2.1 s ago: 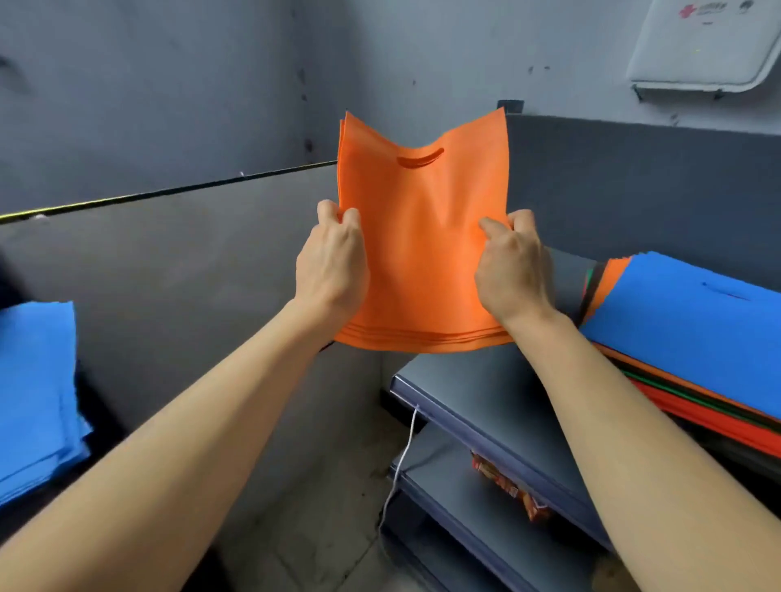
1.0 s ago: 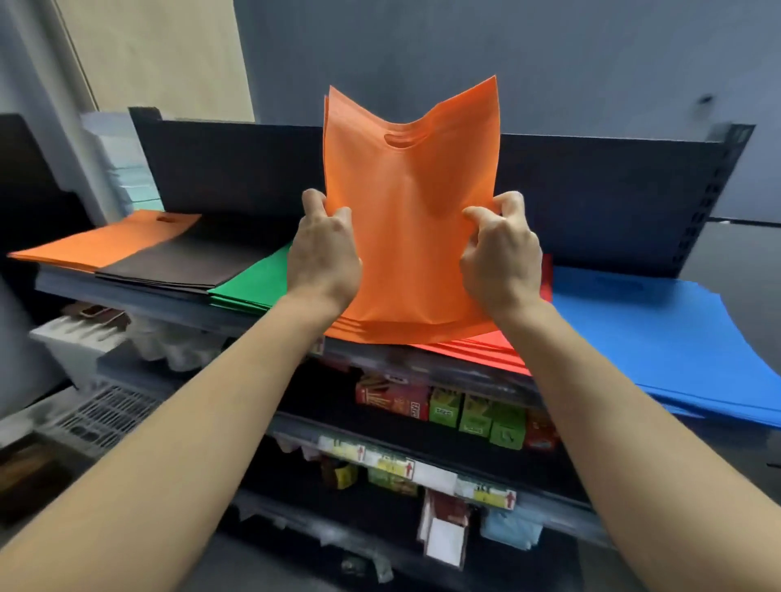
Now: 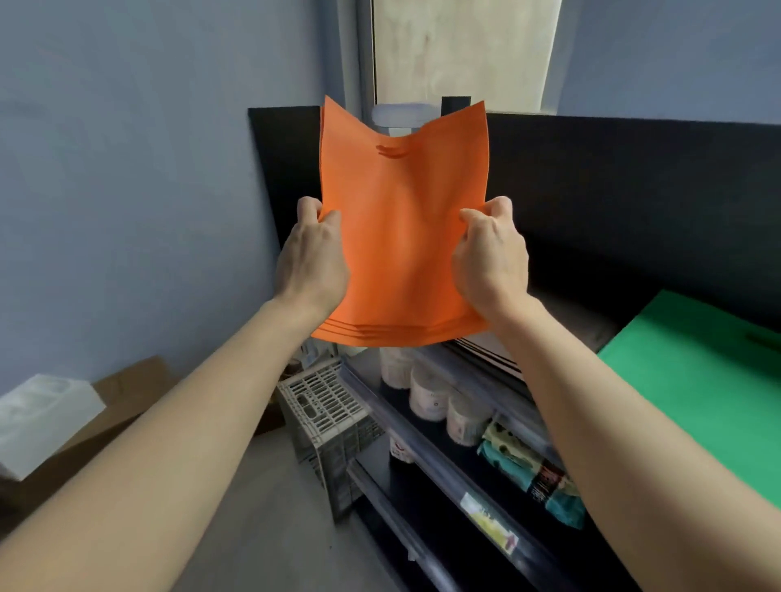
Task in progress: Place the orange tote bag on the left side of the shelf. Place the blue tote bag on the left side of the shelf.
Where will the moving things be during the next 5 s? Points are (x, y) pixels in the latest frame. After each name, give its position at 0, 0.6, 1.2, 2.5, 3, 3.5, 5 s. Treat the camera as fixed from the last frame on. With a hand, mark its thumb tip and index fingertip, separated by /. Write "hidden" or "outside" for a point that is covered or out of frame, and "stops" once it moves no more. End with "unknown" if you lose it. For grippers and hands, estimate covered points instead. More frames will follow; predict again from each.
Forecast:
bunch of orange tote bags: (402, 234) (378, 202) (386, 243) hidden hidden hidden hidden
left hand: (315, 247)/(328, 222) (323, 190)/(334, 182) (346, 221)/(362, 219) unknown
right hand: (480, 229)/(469, 222) (422, 197)/(426, 200) (419, 250)/(423, 254) unknown

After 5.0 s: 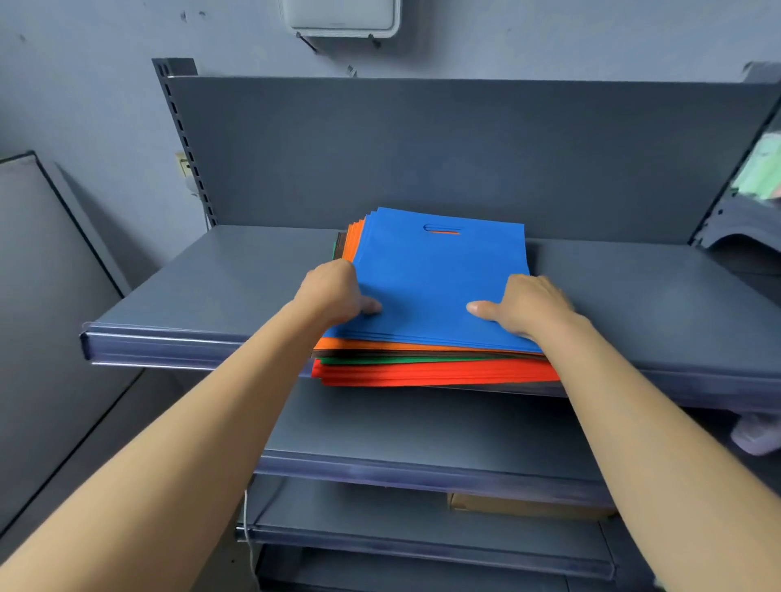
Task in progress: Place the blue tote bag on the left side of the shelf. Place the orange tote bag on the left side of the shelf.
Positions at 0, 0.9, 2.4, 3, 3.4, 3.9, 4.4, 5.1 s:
bunch of blue tote bags: (436, 278) (447, 275) (370, 276) (198, 324) hidden hidden hidden hidden
left hand: (379, 306)/(345, 296) (363, 293)/(398, 277) (278, 287)/(290, 286) (33, 414)/(57, 392) unknown
right hand: (467, 300)/(513, 311) (470, 301)/(511, 311) (430, 274)/(421, 256) (309, 287)/(285, 261) outside unknown

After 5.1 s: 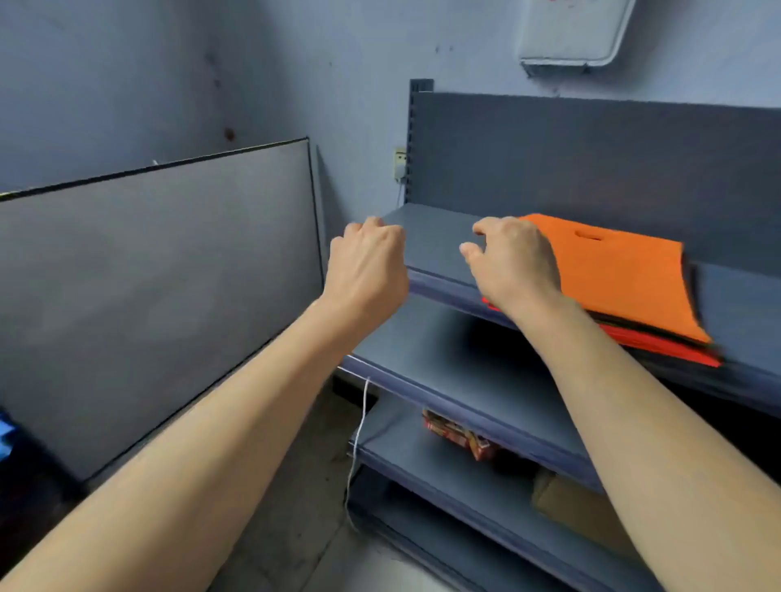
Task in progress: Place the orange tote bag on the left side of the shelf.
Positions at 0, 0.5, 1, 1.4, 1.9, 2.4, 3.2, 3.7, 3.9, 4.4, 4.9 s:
bunch of orange tote bags: (610, 271) (610, 271) (608, 262) (601, 260) (601, 262) (608, 263) (598, 263) (551, 257) (553, 243) (470, 198) (156, 228)
left hand: (385, 255)/(391, 237) (540, 264)/(524, 256) (542, 270)/(519, 272) (542, 270)/(521, 254) (524, 267)/(520, 253) (526, 267)/(537, 255) (522, 250)/(540, 217) (481, 250)/(483, 248) (485, 243)/(489, 231) (381, 239)/(393, 217) (8, 331)/(25, 259)
right hand: (468, 237)/(478, 234) (653, 278)/(679, 281) (642, 288)/(675, 290) (639, 288)/(681, 298) (640, 288)/(678, 302) (641, 288)/(675, 301) (641, 287)/(674, 299) (593, 273)/(620, 276) (601, 265)/(599, 255) (513, 227)/(504, 205) (272, 241)/(252, 206)

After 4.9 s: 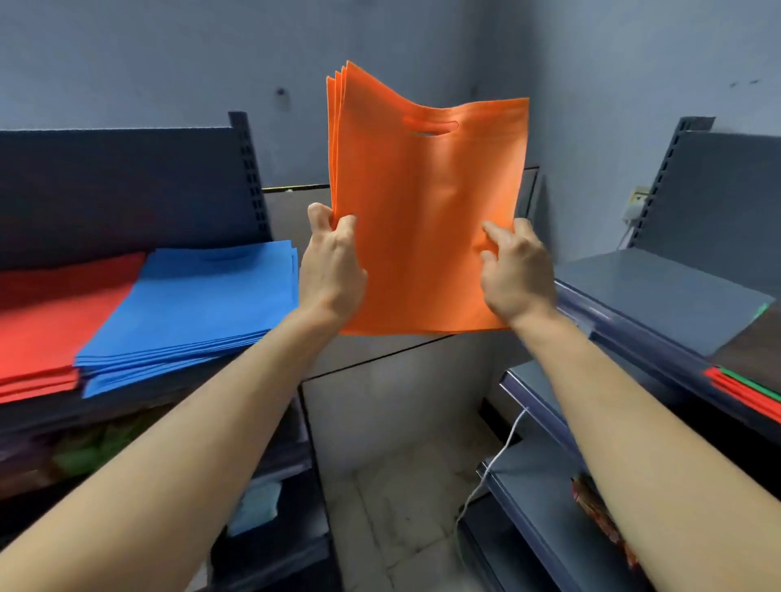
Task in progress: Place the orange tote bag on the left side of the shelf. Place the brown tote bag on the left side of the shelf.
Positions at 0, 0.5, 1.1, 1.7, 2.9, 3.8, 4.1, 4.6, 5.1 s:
bunch of orange tote bags: (425, 220) (53, 230) outside outside outside outside outside hidden hidden
left hand: (332, 261)/(349, 224) outside outside unknown
right hand: (490, 247)/(483, 218) (137, 251)/(131, 230) outside outside outside outside outside outside outside

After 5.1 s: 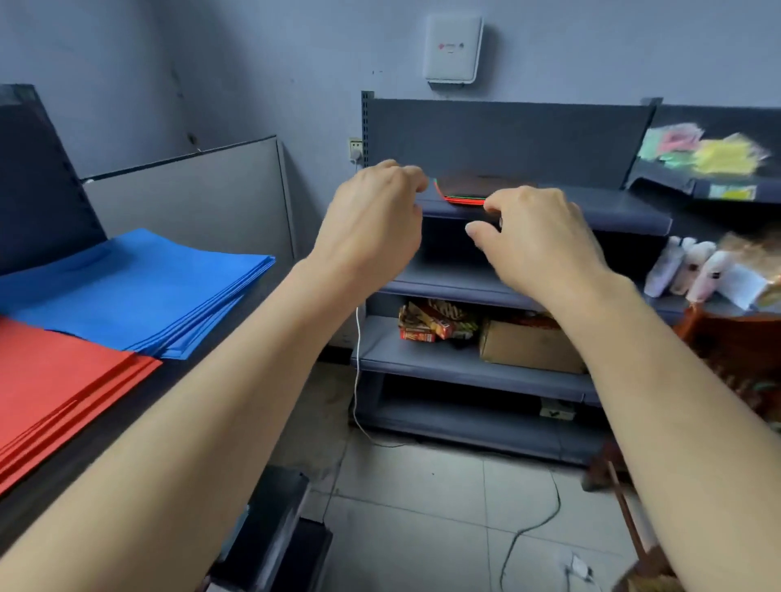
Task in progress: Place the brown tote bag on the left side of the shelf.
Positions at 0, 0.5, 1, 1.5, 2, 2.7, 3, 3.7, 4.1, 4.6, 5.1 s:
bunch of brown tote bags: (476, 187) (476, 187) (476, 187) (476, 187) (488, 184) (486, 184) (488, 184) (457, 189) (458, 187) (433, 159) (331, 167)
left hand: (406, 194)/(420, 173) (453, 155)/(461, 150) (469, 151)/(473, 150) (450, 176)/(448, 177) (461, 190)/(449, 190) (449, 183)/(457, 182) (452, 186)/(466, 182) (423, 188)/(415, 183) (425, 181)/(429, 175) (405, 179)/(401, 145) (305, 206)/(282, 157)
right hand: (476, 216)/(492, 212) (515, 158)/(527, 159) (532, 147)/(541, 149) (525, 173)/(537, 180) (508, 191)/(524, 195) (505, 194)/(517, 191) (501, 191)/(511, 188) (476, 189)/(488, 190) (486, 187)/(486, 188) (460, 166)/(453, 172) (365, 177)/(354, 179)

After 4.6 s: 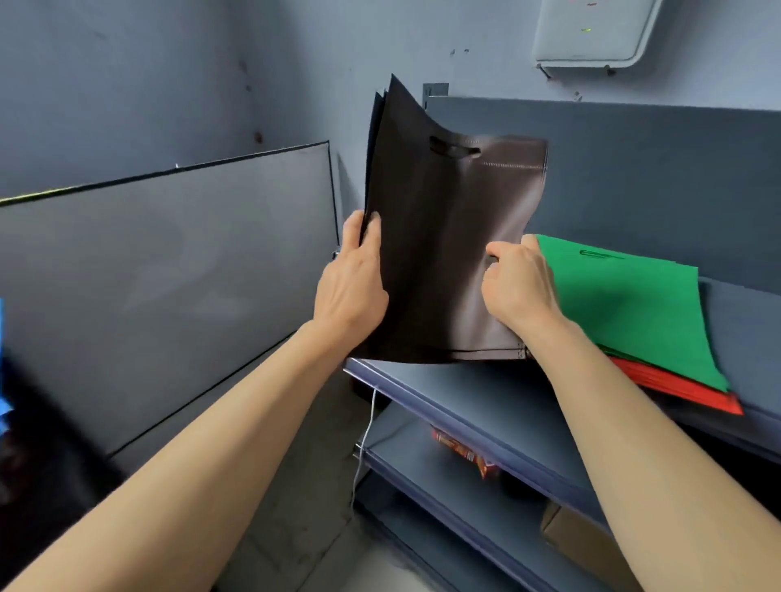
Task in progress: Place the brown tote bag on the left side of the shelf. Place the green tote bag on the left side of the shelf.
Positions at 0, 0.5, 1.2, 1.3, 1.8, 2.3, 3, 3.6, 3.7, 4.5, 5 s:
bunch of brown tote bags: (442, 242) (59, 288) hidden hidden hidden hidden hidden hidden hidden hidden hidden
left hand: (357, 282)/(370, 209) outside unknown
right hand: (508, 263)/(492, 270) (194, 299)/(184, 295) unknown

